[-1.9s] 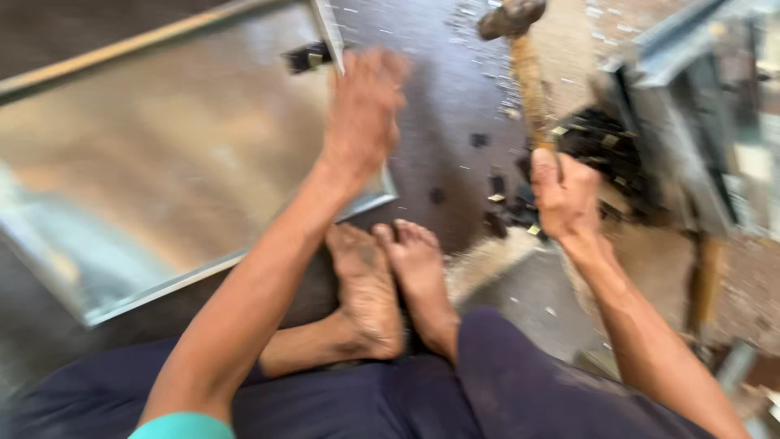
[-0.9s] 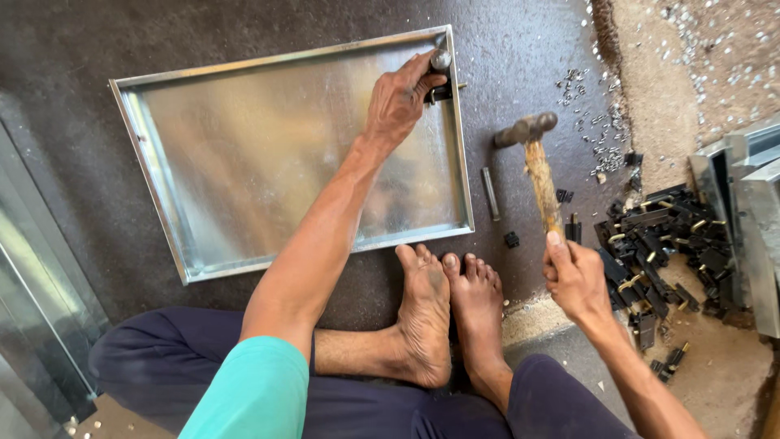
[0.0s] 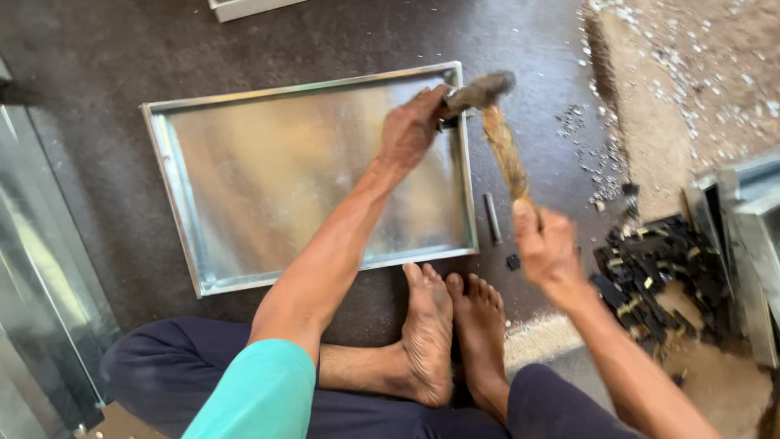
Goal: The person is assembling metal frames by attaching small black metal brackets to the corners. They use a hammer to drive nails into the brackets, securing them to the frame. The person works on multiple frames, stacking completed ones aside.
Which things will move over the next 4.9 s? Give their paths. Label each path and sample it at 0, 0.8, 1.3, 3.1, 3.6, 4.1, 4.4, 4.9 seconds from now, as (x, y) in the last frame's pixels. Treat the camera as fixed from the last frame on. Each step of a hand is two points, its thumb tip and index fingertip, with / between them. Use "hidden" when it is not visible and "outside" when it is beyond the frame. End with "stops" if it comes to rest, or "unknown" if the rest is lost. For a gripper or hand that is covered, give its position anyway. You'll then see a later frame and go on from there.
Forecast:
shallow galvanized metal tray frame: (314, 180) (314, 180) (314, 196) (305, 197) (316, 184) (319, 185) (320, 185) (325, 182)
wooden-handled ball-peen hammer: (506, 156) (544, 246) (578, 278) (582, 253) (482, 173) (484, 177) (469, 178) (468, 168)
thick cylindrical steel punch: (444, 105) (365, 186) (329, 278) (523, 194) stops
black latch bracket with brass bolt: (447, 121) (447, 121) (432, 141) (419, 132) (422, 116) stops
left hand: (436, 110)/(443, 86) (385, 188)/(377, 170) (359, 282)/(336, 277) (374, 137)/(357, 109) (412, 117)/(390, 94) unknown
right hand: (521, 211)/(529, 235) (512, 194)/(518, 197) (551, 133)/(560, 136) (586, 286)/(598, 282) (489, 228)/(494, 248) (492, 228)/(497, 258) (486, 222)/(489, 245) (483, 219)/(490, 251)

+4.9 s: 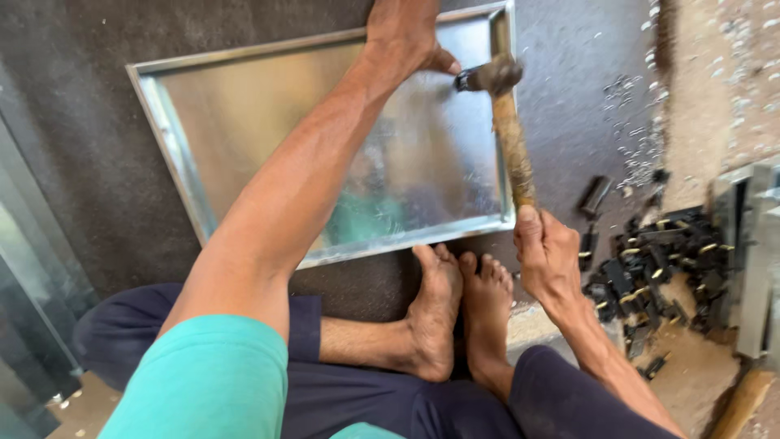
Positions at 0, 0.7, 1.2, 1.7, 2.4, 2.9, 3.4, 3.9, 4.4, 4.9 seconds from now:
shallow galvanized metal tray frame: (341, 137) (344, 137) (339, 141) (342, 144) (319, 146) (338, 164) (22, 322) (284, 126) (311, 125) (316, 130)
wooden-handled ball-peen hammer: (512, 146) (534, 155) (547, 153) (507, 161) (579, 196) (571, 200) (566, 199) (561, 199) (550, 78) (547, 239)
black latch bracket with brass bolt: (470, 79) (480, 76) (477, 80) (481, 79) (481, 74) (481, 70) (347, 134) (177, 215) stops
left hand: (456, 73)/(436, 17) (455, 76)/(434, 6) (454, 79)/outside (455, 79)/outside (471, 67)/(427, 35) (413, 235)/(399, 228) (223, 308)/(43, 163) (399, 171)/(397, 68) (405, 182)/(422, 64) (408, 174)/(413, 59)
right hand: (527, 211)/(521, 242) (531, 227)/(520, 244) (536, 213)/(523, 236) (528, 214)/(519, 246) (577, 266)/(565, 282) (563, 248)/(578, 230) (455, 195)/(485, 179) (564, 252)/(581, 240) (593, 121)/(580, 90) (556, 291)/(562, 260)

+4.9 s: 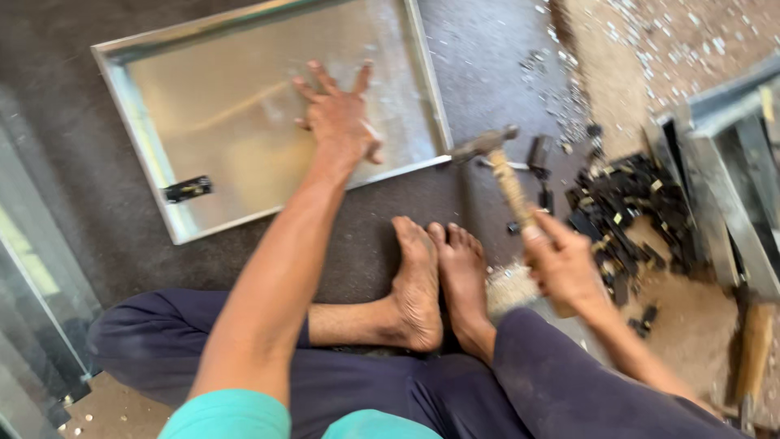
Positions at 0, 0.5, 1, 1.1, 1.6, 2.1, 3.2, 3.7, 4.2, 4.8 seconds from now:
shallow galvanized metal tray frame: (278, 110) (290, 121) (290, 121) (290, 121) (290, 121) (290, 121) (290, 121) (273, 105) (273, 118) (273, 118)
wooden-handled ball-peen hammer: (512, 195) (532, 240) (532, 240) (532, 240) (532, 240) (532, 240) (532, 240) (532, 240) (532, 240) (479, 171)
black latch bracket with brass bolt: hidden hidden (493, 200) (422, 172) (459, 112) (364, 135) (399, 135) (404, 133) (412, 129) (412, 134)
left hand: (377, 160)/(361, 63) (387, 197)/(367, 191) (489, 205)/(490, 187) (440, 171)/(442, 167) (437, 115)/(449, 95) (350, 153)/(344, 136) (385, 145)/(387, 141) (394, 147)/(390, 133) (404, 142)/(396, 131) (407, 142)/(397, 138)
right hand: (528, 235)/(529, 210) (612, 237)/(625, 225) (539, 212)/(529, 211) (547, 206)/(550, 220) (548, 64)/(548, 61) (498, 142)/(494, 135) (436, 123)/(433, 116) (419, 143)/(431, 145) (481, 189)/(496, 167) (497, 213)/(496, 227)

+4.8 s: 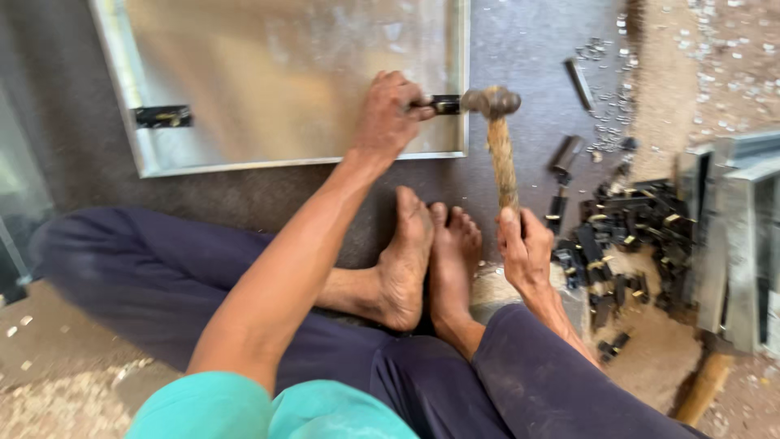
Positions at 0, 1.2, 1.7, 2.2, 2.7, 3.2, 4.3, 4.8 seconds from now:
wooden-handled ball-peen hammer: (501, 161) (528, 241) (521, 228) (537, 208) (512, 155) (567, 230) (537, 189) (577, 163)
thin steel punch: (579, 83) (586, 53) (504, 27) (454, 81) (456, 92) hidden (564, 168) (564, 168)
thick cylindrical steel punch: (565, 154) (565, 154) (565, 154) (565, 154) (565, 154) (476, 106) (451, 90) (459, 81)
black latch bracket with brass bolt: (441, 105) (462, 94) stops
left hand: (433, 112)/(422, 106) (568, 71)/(575, 68) (526, 42)/(532, 20) (453, 88)/(457, 74) (446, 101)/(457, 87) (482, 111)/(481, 109) (441, 95)/(455, 67) (446, 95)/(458, 66)
right hand: (509, 209)/(504, 224) (525, 281)/(521, 301) (525, 273)/(531, 297) (541, 257)/(529, 275) (525, 203)/(531, 233) (573, 281)/(558, 304) (540, 241)/(525, 268) (555, 224)/(536, 235)

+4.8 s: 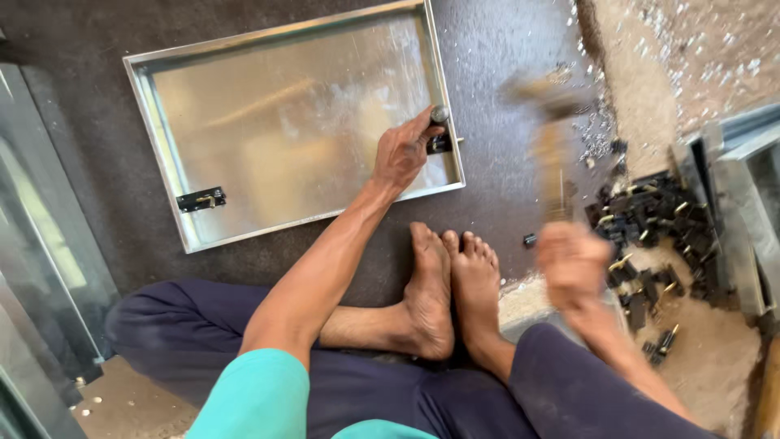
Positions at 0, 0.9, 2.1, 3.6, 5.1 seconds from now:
wooden-handled ball-peen hammer: (555, 171) (556, 252) (528, 223) (481, 162) (588, 125)
thick cylindrical steel punch: (436, 118) (484, 194) stops
black latch bracket with brass bolt: (438, 144) (438, 144) (438, 144) (438, 144) (420, 112)
left hand: (426, 134)/(432, 108) (436, 190)/(409, 132) (402, 177)/(387, 163) (400, 177)/(391, 169) (406, 106)/(395, 96)
right hand: (546, 230)/(534, 242) (597, 140)/(610, 134) (507, 223)/(519, 199) (482, 213)/(485, 232) (541, 214)/(525, 220)

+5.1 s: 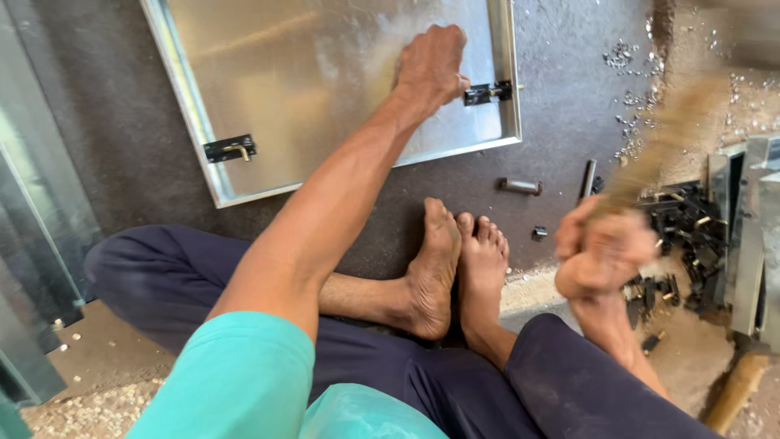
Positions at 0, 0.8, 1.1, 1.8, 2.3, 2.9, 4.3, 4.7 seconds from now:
shallow galvanized metal tray frame: (335, 67) (335, 67) (335, 67) (335, 67) (351, 60) (354, 75) hidden hidden
wooden-handled ball-peen hammer: (664, 140) (643, 117) (508, 193) (543, 220) (572, 165) stops
black latch bracket with brass bolt: (229, 149) (229, 149) (229, 149) (229, 149) (229, 149) (145, 127) hidden hidden
black latch bracket with brass bolt: (487, 93) (490, 90) (492, 93) (501, 180) (501, 180) (572, 158) hidden hidden
left hand: (455, 81)/(446, 67) (460, 81)/(448, 62) (464, 76)/(453, 54) (423, 146)/(409, 144) (300, 168)/(304, 170) (64, 163)/(143, 137) unknown
right hand: (591, 225)/(568, 227) (581, 212)/(556, 226) (522, 235)/(513, 245) (536, 199)/(553, 181) (443, 163)/(445, 134) (480, 184)/(480, 153) unknown

